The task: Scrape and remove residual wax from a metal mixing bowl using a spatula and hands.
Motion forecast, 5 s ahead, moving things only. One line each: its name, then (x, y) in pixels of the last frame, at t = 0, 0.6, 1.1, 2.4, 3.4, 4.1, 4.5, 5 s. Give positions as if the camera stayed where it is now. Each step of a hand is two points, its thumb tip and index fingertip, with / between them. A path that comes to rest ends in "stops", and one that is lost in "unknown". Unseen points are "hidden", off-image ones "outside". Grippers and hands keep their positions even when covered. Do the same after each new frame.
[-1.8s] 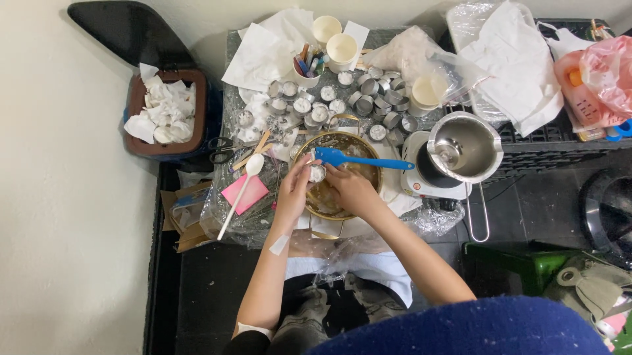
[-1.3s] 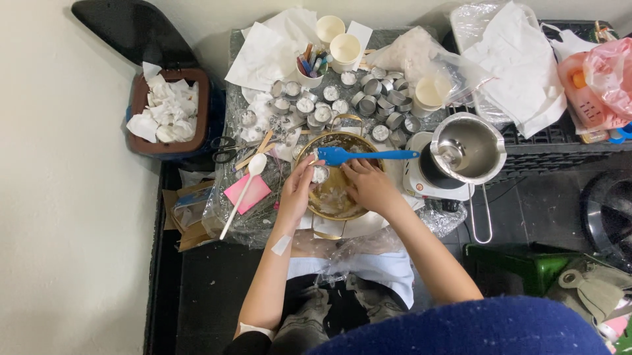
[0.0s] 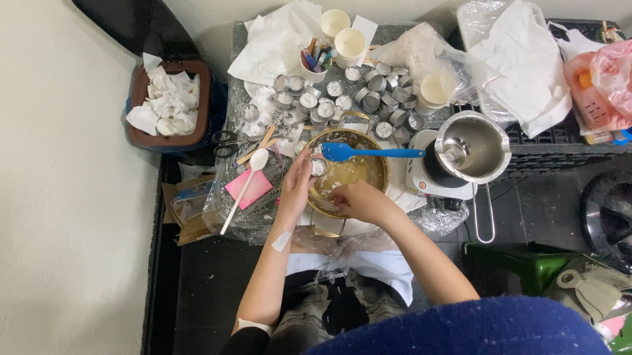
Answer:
small metal tealight cup with white wax: (317, 168) (318, 168) (319, 167) (336, 179) (338, 182) (341, 183) (339, 180) (318, 171)
left hand: (307, 164)/(307, 149) (308, 163)/(309, 149) (310, 164)/(308, 149) (330, 173)/(336, 163) (336, 180)/(338, 165) (338, 178)/(341, 166) (344, 188)/(343, 165) (319, 174)/(315, 156)
right hand: (341, 207)/(332, 200) (343, 203)/(337, 204) (344, 206)/(342, 200) (345, 182)/(343, 166) (347, 178)/(344, 173) (348, 184)/(343, 174) (346, 178)/(345, 173) (352, 192)/(350, 182)

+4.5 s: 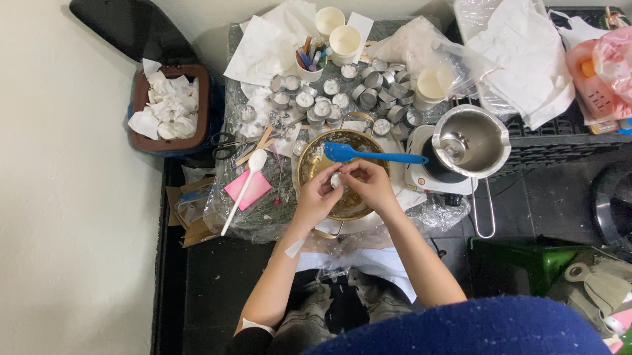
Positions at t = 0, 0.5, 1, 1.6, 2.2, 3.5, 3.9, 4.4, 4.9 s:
small metal tealight cup with white wax: (337, 179) (315, 171) (315, 171) (314, 170) (314, 170) (318, 175) stops
left hand: (342, 187)/(340, 164) (315, 174)/(312, 156) (311, 178)/(309, 154) (311, 177)/(309, 154) (310, 176)/(308, 154) (319, 184)/(320, 161) (315, 176)/(319, 161) stops
right hand: (344, 176)/(343, 172) (350, 191)/(348, 180) (348, 200)/(339, 176) (341, 201)/(333, 195) (334, 206)/(326, 202) (327, 179)/(326, 171) (350, 173)/(347, 165) (334, 190)/(336, 182) (351, 206)/(335, 191)

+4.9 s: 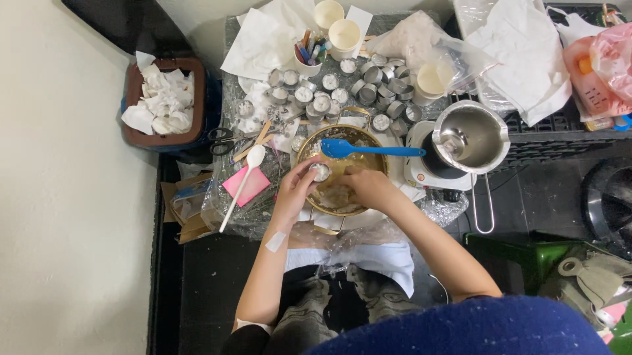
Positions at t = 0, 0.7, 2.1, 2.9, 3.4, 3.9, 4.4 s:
right hand: (351, 202)/(335, 187) (328, 200)/(324, 199) (331, 169)/(327, 160) (325, 176)/(320, 160) (328, 173)/(320, 158) (328, 172)/(322, 160) (328, 183)/(325, 166)

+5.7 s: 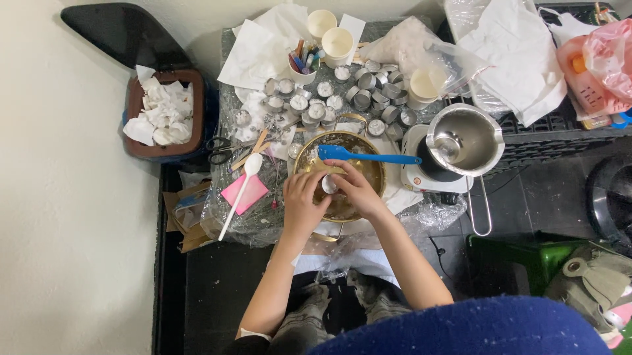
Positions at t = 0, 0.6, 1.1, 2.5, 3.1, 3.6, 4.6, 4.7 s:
blue silicone spatula: (367, 157) (367, 157) (367, 157) (367, 157) (360, 153) (362, 188) (362, 193) (361, 194)
small metal tealight cup with white wax: (331, 183) (322, 177) (330, 181) (344, 104) stops
left hand: (329, 196)/(325, 171) (326, 191)/(319, 165) (325, 193)/(325, 170) (329, 206)/(327, 182) (328, 204)/(320, 199) (347, 157)/(357, 148) (349, 160)/(348, 146) (347, 150)/(347, 140)
right hand: (334, 177)/(327, 163) (335, 173)/(327, 164) (327, 188)/(329, 159) (347, 113)/(344, 94) (343, 147)/(350, 140) (348, 193)/(342, 184) (346, 186)/(351, 180) (343, 190)/(343, 183)

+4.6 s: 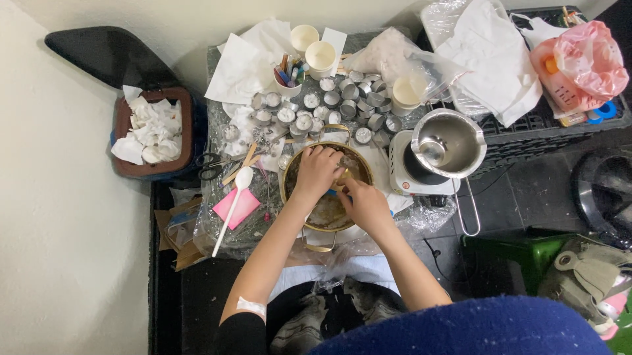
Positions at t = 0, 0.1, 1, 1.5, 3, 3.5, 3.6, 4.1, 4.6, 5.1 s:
blue silicone spatula: (355, 200) (355, 201) (352, 200) (352, 200) (351, 198) (351, 199) (350, 198) (364, 196) (362, 184) (369, 185)
left hand: (341, 169)/(339, 155) (338, 159)/(338, 149) (350, 172)/(348, 154) (347, 176)/(347, 155) (348, 176)/(352, 157) (349, 175)/(351, 155) (347, 172)/(351, 159) (330, 167)/(331, 161) (346, 233)/(325, 219) (309, 171)/(302, 154)
right hand: (340, 195)/(344, 188) (337, 199)/(337, 192) (329, 202)/(336, 196) (328, 204)/(336, 199) (328, 203)/(336, 198) (327, 204)/(337, 199) (327, 204)/(336, 198) (346, 201)/(350, 195) (345, 186)/(347, 174) (357, 181)/(358, 172)

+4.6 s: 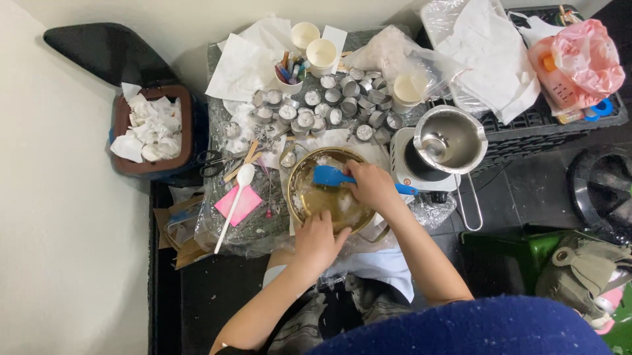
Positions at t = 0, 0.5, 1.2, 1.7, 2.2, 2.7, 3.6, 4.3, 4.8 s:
gold metal mixing bowl: (332, 191) (334, 193) (345, 186) (344, 184) (345, 185) (334, 196) stops
blue silicone spatula: (363, 182) (370, 184) (357, 184) (351, 184) (364, 182) (349, 147) (344, 143) (341, 153) (371, 174)
left hand: (349, 231)/(327, 217) (311, 169)/(305, 152) (302, 172)/(301, 169) (301, 174)/(301, 168) (303, 171)/(303, 169) (305, 163)/(305, 160) (307, 154)/(302, 160) (307, 154)/(304, 162) (307, 164)/(306, 164)
right hand: (347, 184)/(349, 172) (359, 179)/(359, 170) (331, 174)/(343, 170) (321, 176)/(327, 168) (328, 194)/(324, 183) (327, 164)/(320, 158) (323, 164)/(318, 161) (324, 167)/(322, 161) (336, 173)/(337, 157)

